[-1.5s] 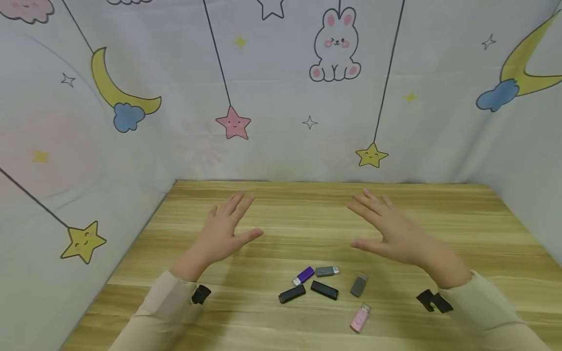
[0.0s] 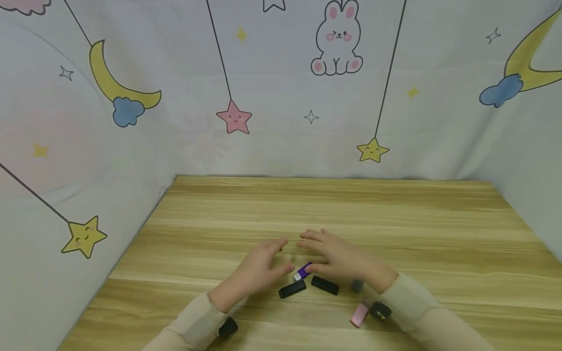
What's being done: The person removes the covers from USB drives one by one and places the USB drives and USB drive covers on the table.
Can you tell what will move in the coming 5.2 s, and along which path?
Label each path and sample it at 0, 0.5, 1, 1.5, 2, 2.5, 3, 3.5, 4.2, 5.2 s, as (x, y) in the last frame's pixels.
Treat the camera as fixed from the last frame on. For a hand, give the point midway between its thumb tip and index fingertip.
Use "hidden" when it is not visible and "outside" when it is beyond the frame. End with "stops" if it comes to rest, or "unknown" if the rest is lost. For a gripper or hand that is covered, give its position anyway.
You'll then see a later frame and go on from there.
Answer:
purple USB drive: (304, 271) (304, 271) (304, 271) (304, 271) (304, 269) (304, 269) (304, 267) (302, 268) (306, 257) (315, 273)
clear USB cover: (297, 277) (297, 277) (297, 277) (297, 276) (298, 276) (298, 274) hidden hidden (300, 258) hidden
left hand: (286, 250) (287, 258) (290, 263) (291, 267) (290, 269) (291, 273) (291, 273) (289, 270) (297, 260) (306, 276)
right hand: (296, 254) (294, 257) (294, 261) (294, 264) (296, 269) (296, 269) (297, 268) (297, 268) (301, 257) (308, 274)

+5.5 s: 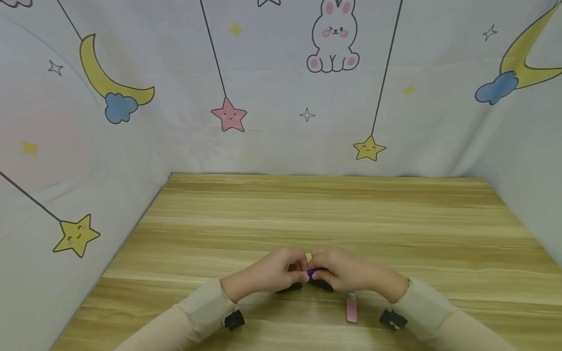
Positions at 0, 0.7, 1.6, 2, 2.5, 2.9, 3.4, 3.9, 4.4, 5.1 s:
purple USB drive: (312, 273) (313, 260) (292, 209) (284, 198) (270, 194) (270, 197) (270, 206) (270, 210) stops
clear USB cover: hidden (300, 261) (267, 212) (260, 203) (255, 201) (255, 204) (257, 210) stops
left hand: (302, 275) (297, 263) (265, 214) (259, 204) (253, 200) (253, 204) (254, 211) stops
right hand: (304, 274) (306, 260) (288, 208) (281, 198) (267, 194) (268, 198) (267, 207) stops

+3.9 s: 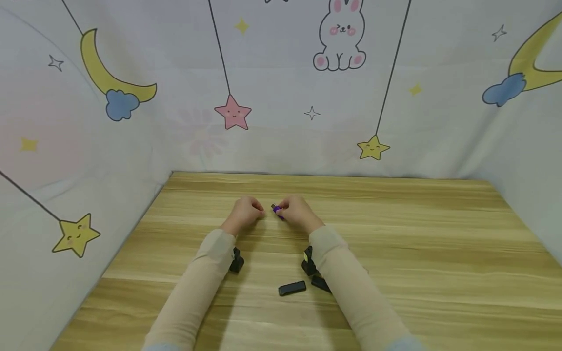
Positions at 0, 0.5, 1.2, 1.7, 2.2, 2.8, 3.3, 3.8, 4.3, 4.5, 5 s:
left hand: (259, 212) (260, 211) (259, 211) (260, 211) (259, 203) (271, 207) (289, 231) (310, 260) (313, 275) stops
right hand: (272, 210) (273, 211) (274, 210) (274, 210) (274, 197) (284, 204) (305, 231) (315, 259) (315, 275) (315, 277) (316, 283)

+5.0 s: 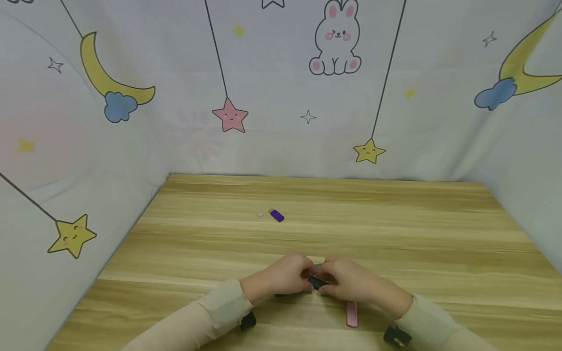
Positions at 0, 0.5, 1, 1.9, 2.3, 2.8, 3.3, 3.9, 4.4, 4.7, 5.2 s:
black USB drive: (320, 284) (320, 284) (321, 283) (324, 265) (324, 259) (321, 261) stops
black USB cover: (311, 280) (311, 281) (312, 280) (312, 263) (311, 257) (307, 258) stops
left hand: (309, 281) (307, 285) (308, 284) (308, 267) (309, 259) (305, 261) (307, 264) (306, 266) (308, 258) (309, 260) (309, 262)
right hand: (312, 284) (314, 286) (315, 286) (315, 267) (314, 260) (310, 261) (306, 264) stops

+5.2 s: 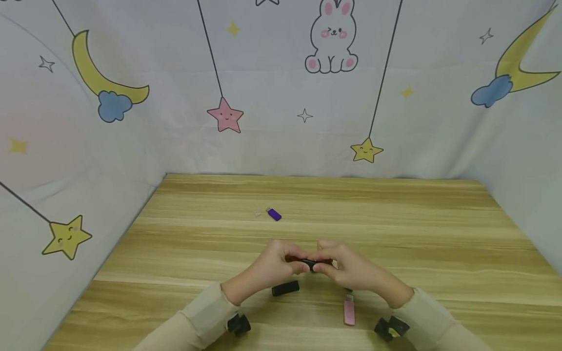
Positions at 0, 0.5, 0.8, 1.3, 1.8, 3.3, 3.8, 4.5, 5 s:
black USB drive: (315, 262) (316, 264) (316, 254) (312, 226) (314, 201) (306, 201) (306, 206) stops
black USB cover: (305, 260) (302, 259) (302, 250) (298, 220) (291, 199) (291, 196) (293, 202) stops
left hand: (306, 262) (304, 260) (303, 252) (299, 222) (292, 200) (289, 198) (291, 205) stops
right hand: (304, 265) (304, 262) (304, 253) (305, 226) (307, 200) (299, 197) (300, 203) stops

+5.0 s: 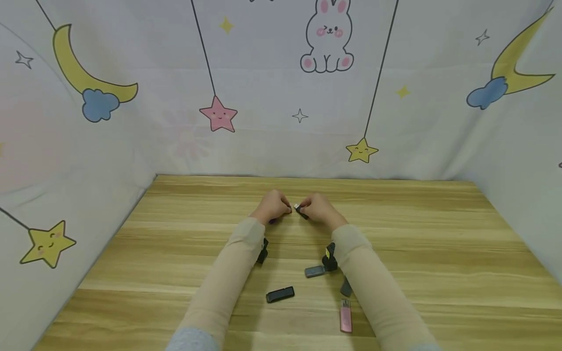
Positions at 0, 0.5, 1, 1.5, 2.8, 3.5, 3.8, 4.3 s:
left hand: (286, 207) (286, 208) (284, 205) (289, 197) (291, 255) (287, 283) (284, 289) (280, 293)
right hand: (296, 207) (296, 207) (298, 198) (299, 196) (292, 252) (288, 276) (285, 280) (284, 287)

